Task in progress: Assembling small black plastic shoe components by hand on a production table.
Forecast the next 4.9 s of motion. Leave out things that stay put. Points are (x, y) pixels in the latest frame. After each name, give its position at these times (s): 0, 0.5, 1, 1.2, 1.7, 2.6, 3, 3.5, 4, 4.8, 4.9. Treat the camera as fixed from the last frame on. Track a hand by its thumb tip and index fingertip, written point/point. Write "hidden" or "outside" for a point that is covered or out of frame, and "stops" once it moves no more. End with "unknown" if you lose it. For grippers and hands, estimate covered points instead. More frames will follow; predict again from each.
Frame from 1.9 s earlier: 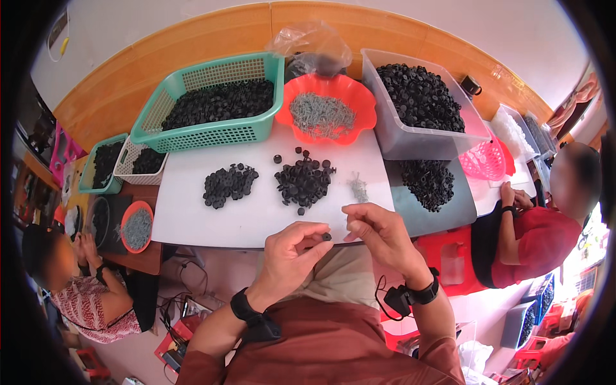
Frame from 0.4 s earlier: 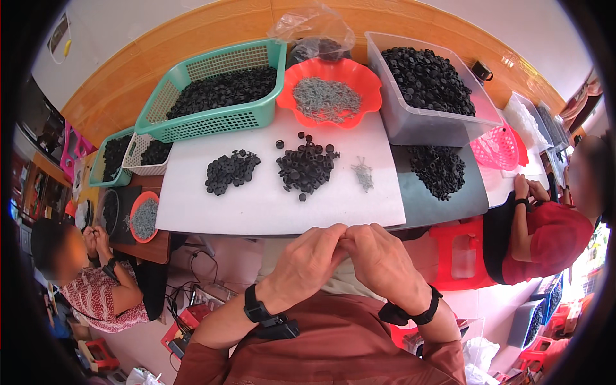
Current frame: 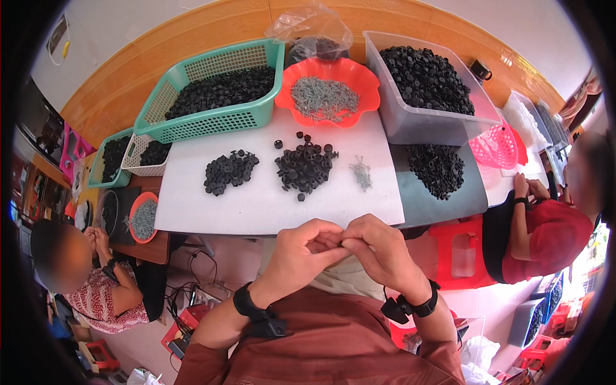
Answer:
small black plastic disc: hidden hidden (338, 243) (335, 239) (335, 231) (336, 229) (346, 227) (350, 225) (350, 226) (345, 226) (343, 226)
left hand: (346, 249)/(341, 230) (340, 256)/(340, 237) (329, 241)/(335, 230) (324, 235)/(332, 227) (322, 228)/(329, 223) (326, 227)/(328, 220) (297, 188)/(294, 174) (295, 190)/(295, 178) (292, 201)/(292, 188) (292, 214)/(291, 197) (291, 215)/(290, 198)
right hand: (348, 243)/(345, 236) (347, 261)/(337, 244) (337, 254)/(336, 233) (334, 249)/(338, 231) (331, 238)/(340, 223) (334, 232)/(339, 221) (343, 231)/(349, 219) (344, 230)/(354, 218) (344, 231)/(354, 219) (339, 232)/(349, 218) (341, 231)/(348, 219)

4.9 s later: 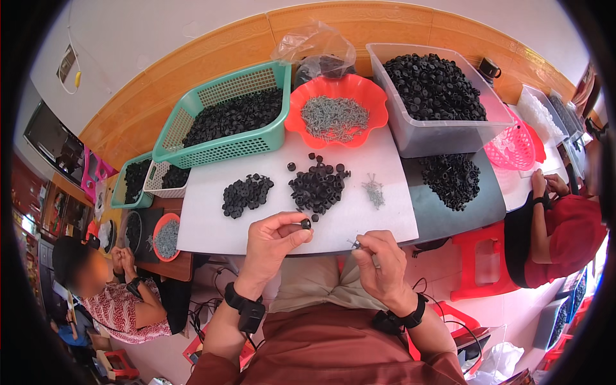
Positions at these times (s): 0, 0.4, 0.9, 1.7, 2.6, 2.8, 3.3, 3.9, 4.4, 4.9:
small black plastic disc: (356, 244) (352, 245) (346, 244) (330, 246) (336, 246) (337, 246) (338, 248) (343, 253) (327, 242) hidden
round black plastic cap: (306, 224) (308, 228) (314, 231) (323, 242) (333, 245) (334, 245) (336, 248) (342, 252) (326, 241) hidden
left hand: (306, 235)/(304, 218) (305, 234)/(306, 219) (305, 236)/(311, 221) (310, 241)/(326, 228) (322, 246)/(331, 234) (324, 246)/(334, 234) (328, 250)/(336, 239) (335, 256)/(343, 246) (321, 245)/(325, 233) (234, 133)/(228, 124)
right hand: (355, 249)/(360, 237) (347, 252)/(355, 237) (346, 250)/(350, 237) (331, 252)/(332, 239) (338, 253)/(339, 237) (346, 254)/(341, 237) (352, 255)/(340, 238) (340, 259)/(343, 248) (336, 260)/(341, 245) (344, 257)/(346, 248)

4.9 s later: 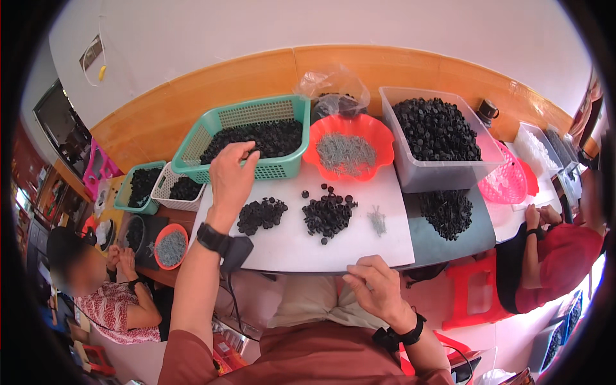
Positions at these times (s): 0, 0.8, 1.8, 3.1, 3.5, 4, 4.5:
small black plastic disc: (324, 241) (326, 242) hidden (334, 248) (341, 256) (344, 259) (347, 264)
thin metal wire spring: hidden hidden hidden (348, 250) (348, 251) (346, 256) (350, 264)
left hand: (258, 157)/(253, 148) (327, 249)/(326, 237) (330, 257)/(335, 248) (326, 248)/(333, 242) (331, 257)/(340, 249) (334, 261)/(341, 253) (335, 265)/(344, 260)
right hand: (348, 277)/(351, 268) (358, 257)/(359, 250) (390, 211)/(386, 203) (353, 250)/(355, 244) (350, 255)/(354, 248) (348, 263)/(352, 254) (344, 274)/(348, 255)

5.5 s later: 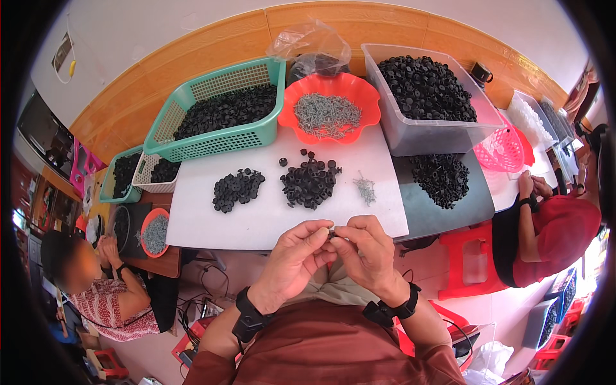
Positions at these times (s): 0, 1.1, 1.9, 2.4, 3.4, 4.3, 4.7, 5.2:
small black plastic disc: (331, 234) (338, 234) (345, 236) (342, 237) (336, 240) (329, 243) (332, 244) (334, 245)
round black plastic cap: hidden hidden (280, 167) (296, 208) (316, 234) (323, 240) (328, 242) (332, 244)
left hand: (318, 231)/(330, 223) (296, 200)/(293, 189) (281, 174)/(282, 163) (299, 216)/(295, 204) (304, 235)/(314, 220) (311, 242)/(321, 228) (317, 244)/(325, 233) (322, 245)/(328, 235)

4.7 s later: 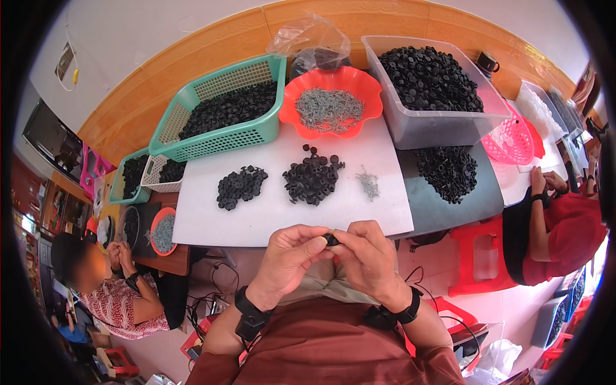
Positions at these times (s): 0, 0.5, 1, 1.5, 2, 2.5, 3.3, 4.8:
small black plastic disc: (333, 241) (336, 242) (338, 244) (342, 248) stops
round black plastic cap: (329, 239) (333, 241) (335, 243) (339, 247) stops
left hand: (318, 241)/(326, 230) (323, 242)/(329, 232) (327, 247)/(335, 234) (330, 251)/(338, 237) (330, 246)/(338, 235) (331, 247)/(338, 234) (335, 248)/(341, 233) (334, 251)/(339, 237)
right hand: (334, 246)/(336, 231) (338, 248)/(339, 232) (341, 250)/(343, 235) (345, 253)/(346, 238) (348, 249)/(348, 234) (348, 249)/(347, 235) (350, 251)/(350, 234) (343, 252)/(346, 237)

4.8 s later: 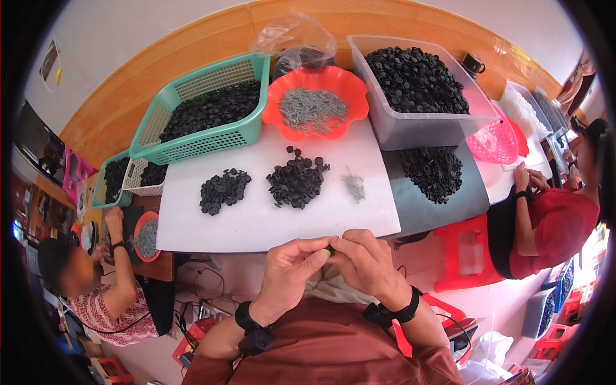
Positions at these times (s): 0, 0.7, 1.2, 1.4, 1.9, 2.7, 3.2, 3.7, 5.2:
small black plastic disc: (331, 250) (321, 261) (263, 165) hidden hidden hidden hidden hidden hidden
round black plastic cap: (330, 249) (320, 260) (263, 165) hidden hidden hidden hidden hidden hidden
thin metal wire spring: hidden hidden hidden hidden hidden hidden hidden (356, 218) (312, 239)
left hand: (322, 255)/(327, 240) (314, 264)/(311, 251) (260, 175)/(255, 166) (216, 117)/(209, 108) (288, 206)/(283, 193) (285, 220)/(280, 211) (281, 218)/(277, 207) (283, 212)/(281, 203) (295, 234)/(301, 231)
right hand: (331, 255)/(334, 241) (321, 266)/(314, 249) (325, 261)/(323, 244) (330, 256)/(327, 243) (372, 199)/(372, 192) (358, 170)/(357, 170) (365, 174)/(367, 167) (361, 215)/(362, 210) (314, 246)/(317, 239)

